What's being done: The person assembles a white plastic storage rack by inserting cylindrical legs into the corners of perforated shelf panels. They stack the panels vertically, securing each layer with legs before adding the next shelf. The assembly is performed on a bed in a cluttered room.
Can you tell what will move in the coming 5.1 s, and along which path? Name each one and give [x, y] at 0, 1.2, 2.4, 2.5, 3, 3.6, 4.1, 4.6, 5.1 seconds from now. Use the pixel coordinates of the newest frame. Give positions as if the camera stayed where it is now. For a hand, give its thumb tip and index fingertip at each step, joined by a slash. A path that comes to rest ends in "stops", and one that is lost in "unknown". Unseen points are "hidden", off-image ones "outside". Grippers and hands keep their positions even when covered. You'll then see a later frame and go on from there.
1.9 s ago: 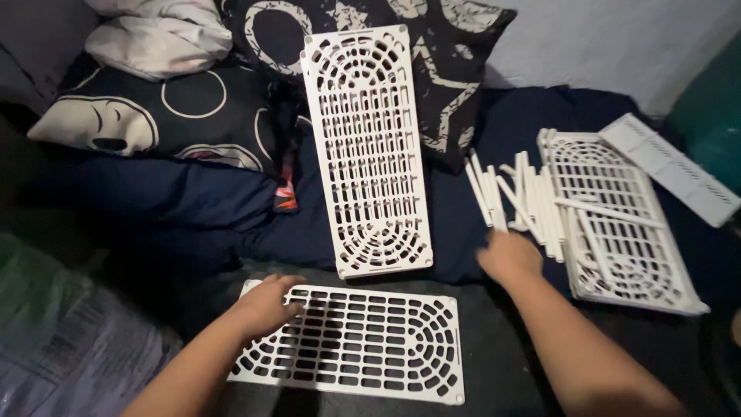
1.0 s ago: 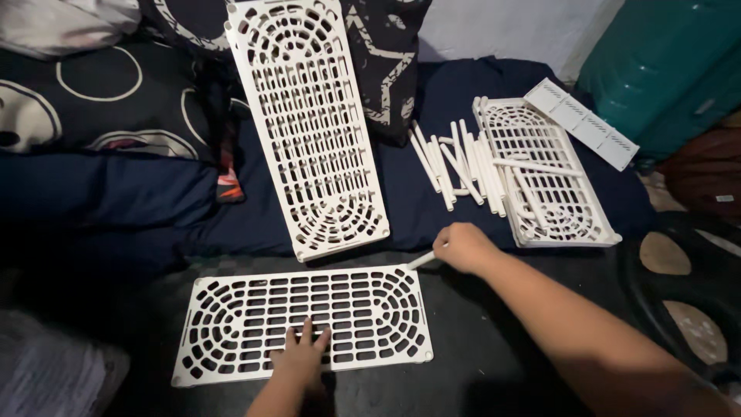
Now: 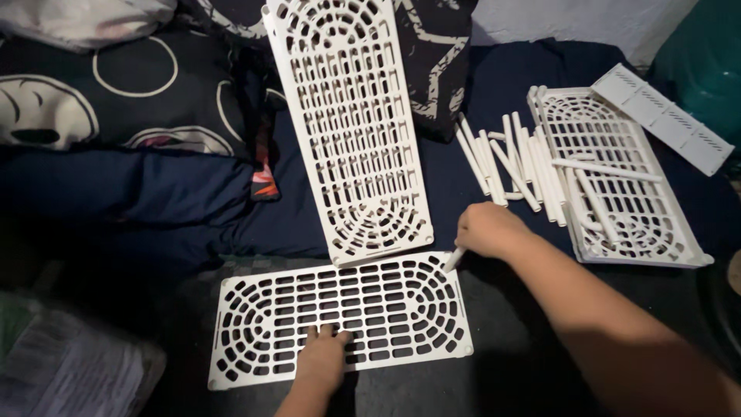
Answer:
white plastic tube leg: [459, 251] [478, 246] [463, 244] stops
white plastic tube leg: hidden hidden [498, 191] [497, 189] [470, 161] [171, 290] [188, 278] [173, 279] [194, 273]
left hand: [339, 351]/[348, 338] [351, 378]/[349, 330] [350, 302]/[344, 258] [338, 309]/[335, 265] [269, 273]/[261, 219] [201, 288]/[200, 277] [217, 279]/[214, 275] [215, 281]/[212, 274] [228, 301]/[216, 296]
right hand: [462, 242]/[464, 240] [480, 234]/[484, 237] [501, 239]/[492, 215] [500, 238]/[498, 220] [490, 176]/[493, 166] [352, 312]/[349, 272] [374, 302]/[370, 267] [379, 304]/[378, 268] [414, 261]/[406, 254]

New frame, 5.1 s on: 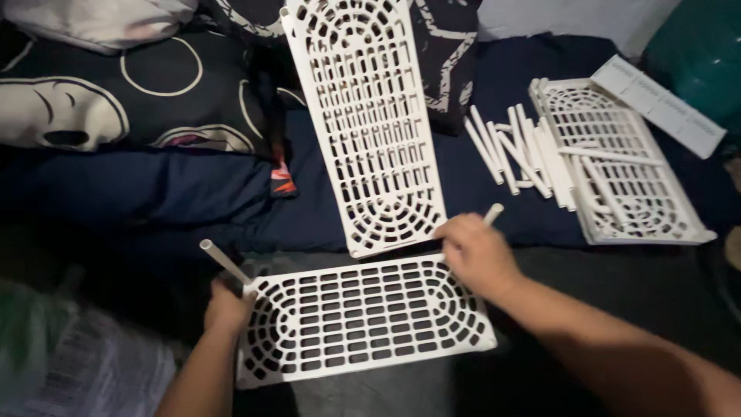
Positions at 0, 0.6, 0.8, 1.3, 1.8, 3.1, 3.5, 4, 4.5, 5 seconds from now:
white plastic tube leg: [523, 164] [523, 164] [523, 164] [555, 163] [496, 267] [538, 331] [545, 344] [541, 342] [552, 329] [552, 329]
left hand: [253, 290]/[240, 286] [395, 280]/[386, 256] [394, 284]/[386, 261] [387, 265]/[386, 244] [401, 285]/[397, 258] [427, 281]/[417, 252] [422, 257]/[418, 231] [447, 272]/[447, 249] [435, 291]/[435, 259] [384, 287]/[381, 257]
right hand: [449, 242]/[441, 236] [520, 219]/[526, 194] [527, 214]/[539, 186] [561, 173]/[569, 173] [507, 259]/[493, 245] [521, 307]/[523, 303] [519, 322]/[523, 317] [515, 318]/[514, 316] [535, 232]/[531, 223] [548, 224]/[544, 205]

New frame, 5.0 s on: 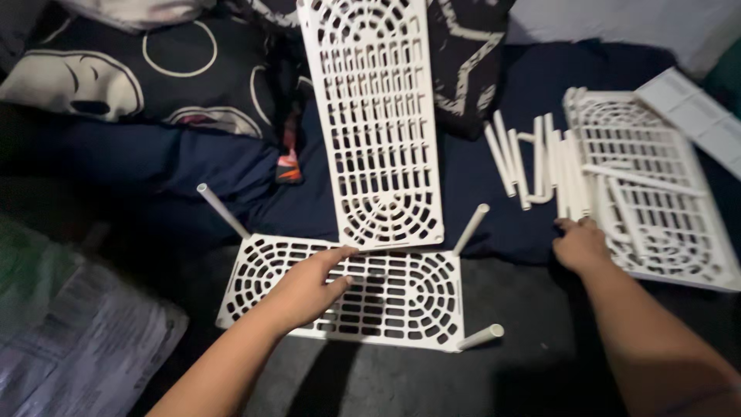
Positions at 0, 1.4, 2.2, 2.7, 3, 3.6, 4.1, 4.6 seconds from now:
white plastic tube leg: hidden [571, 200] [352, 378] [233, 266] [202, 302] [207, 299] [213, 310] [228, 307]
left hand: [349, 281]/[354, 250] [324, 273]/[331, 226] [341, 358]/[345, 347] [260, 264]/[249, 213] [219, 273]/[217, 234] [220, 280]/[217, 261] [234, 263]/[220, 263] [239, 271]/[238, 263]
right hand: [559, 243]/[560, 222] [586, 168]/[599, 169] [419, 317]/[408, 283] [429, 327]/[419, 296] [418, 326]/[405, 297] [414, 320]/[402, 292] [452, 294]/[453, 283] [512, 315]/[506, 305]

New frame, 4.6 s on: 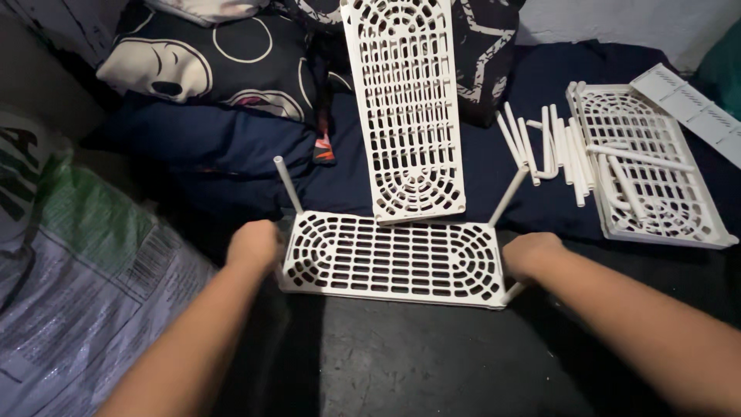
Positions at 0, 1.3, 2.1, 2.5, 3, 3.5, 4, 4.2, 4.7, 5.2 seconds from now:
white perforated shelf panel: [406, 104] [406, 104] [406, 104] [417, 97] [426, 46] [444, 178] [430, 190] [425, 200] [412, 208] [416, 206]
white plastic tube leg: [516, 288] [536, 300] stops
left hand: [279, 247]/[277, 241] [286, 221]/[250, 194] [360, 199]/[341, 183] [385, 197]/[379, 195] [441, 190]/[433, 172] [270, 167]/[287, 167] [258, 204]/[244, 233] [253, 203]/[247, 217] [253, 198]/[254, 196] [252, 200]/[257, 200]
right hand: [532, 280]/[526, 273] [506, 231]/[515, 230] [500, 227]/[513, 185] [520, 227]/[519, 209] [506, 179]/[554, 154] [582, 202]/[580, 168] [547, 175]/[535, 180] [542, 173]/[529, 176] [541, 172]/[527, 181] [538, 165]/[532, 179]

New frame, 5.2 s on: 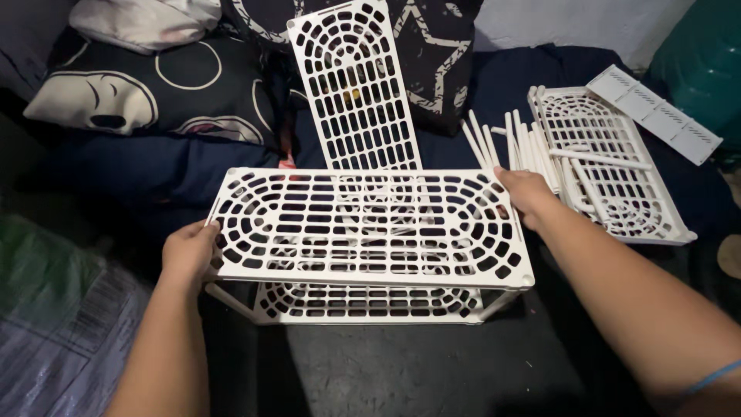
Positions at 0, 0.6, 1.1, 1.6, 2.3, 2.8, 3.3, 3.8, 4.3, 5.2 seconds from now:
white perforated shelf panel: [369, 225] [371, 229] [372, 233] [372, 237] [369, 238] [368, 234] [367, 234] [365, 232] [368, 234] [377, 241]
left hand: [216, 225]/[221, 224] [214, 231]/[225, 232] [216, 235]/[222, 243] [218, 235]/[220, 241] [216, 237]/[218, 237] [214, 235]/[224, 231] [214, 235]/[224, 230] [211, 233]/[220, 228] [214, 236]/[222, 232] [220, 236]/[225, 245]
right hand: [496, 171]/[492, 185] [497, 178]/[486, 183] [500, 181]/[488, 180] [506, 181]/[490, 186] [503, 181]/[492, 189] [496, 183]/[487, 189] [491, 180]/[484, 187] [492, 181]/[486, 190] [495, 181]/[489, 186] [500, 189]/[495, 189]

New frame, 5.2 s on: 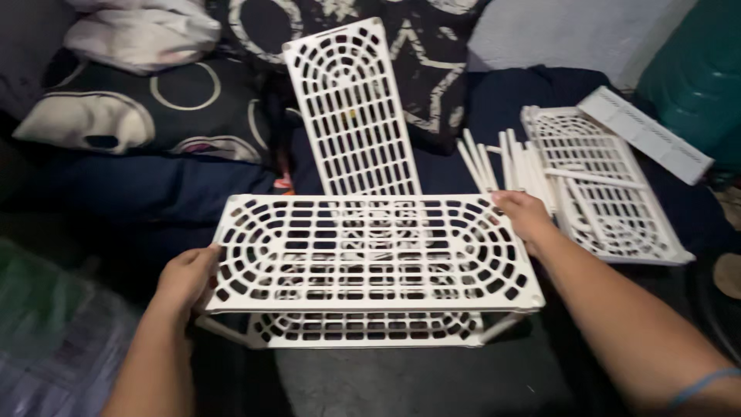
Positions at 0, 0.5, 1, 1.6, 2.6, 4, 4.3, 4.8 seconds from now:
white perforated shelf panel: [373, 251] [355, 244] [342, 231] [346, 249] [363, 253] [369, 259] [371, 270] [426, 278]
white plastic tube leg: [501, 327] [501, 327] [487, 316] [483, 322] [501, 319] [501, 319] hidden hidden
white plastic tube leg: [225, 332] [225, 332] [225, 332] [225, 332] [218, 339] [189, 369] [189, 369] hidden
left hand: [214, 249]/[219, 257] [365, 267]/[355, 244] [408, 282]/[419, 258] [424, 311]/[422, 282] [220, 313]/[218, 294] [216, 280]/[217, 258] [216, 266]/[227, 254] [275, 268]/[271, 243]
right hand: [495, 199]/[490, 199] [507, 230]/[497, 252] [500, 261]/[489, 292] [496, 287]/[487, 299] [342, 300]/[302, 275] [348, 330]/[303, 304] [320, 311]/[308, 285] [293, 244]/[290, 233]

